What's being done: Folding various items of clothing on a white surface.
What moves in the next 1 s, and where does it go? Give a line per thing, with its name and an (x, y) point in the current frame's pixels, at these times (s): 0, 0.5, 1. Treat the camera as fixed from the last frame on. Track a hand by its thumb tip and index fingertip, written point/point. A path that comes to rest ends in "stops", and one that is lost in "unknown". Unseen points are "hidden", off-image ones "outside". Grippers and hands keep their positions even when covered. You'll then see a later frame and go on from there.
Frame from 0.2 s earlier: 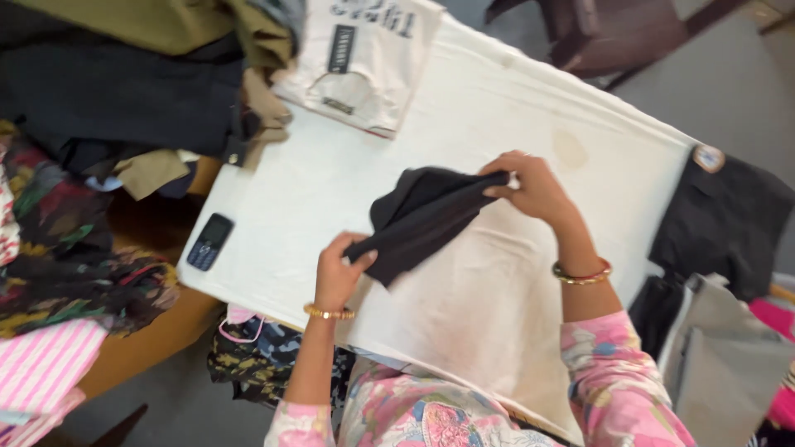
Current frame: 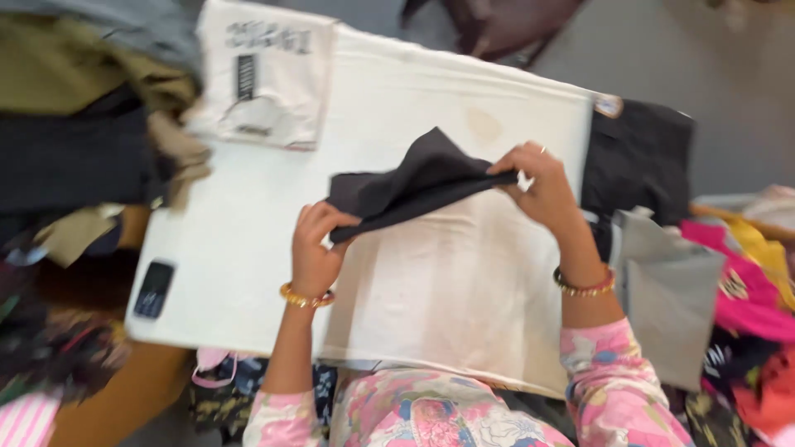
black shorts: (420, 186) (440, 253) (444, 283)
left hand: (354, 238)/(355, 223) (383, 296)/(386, 289) (389, 243)/(385, 232)
right hand: (493, 184)/(494, 169) (498, 313)/(496, 300) (493, 250)/(500, 235)

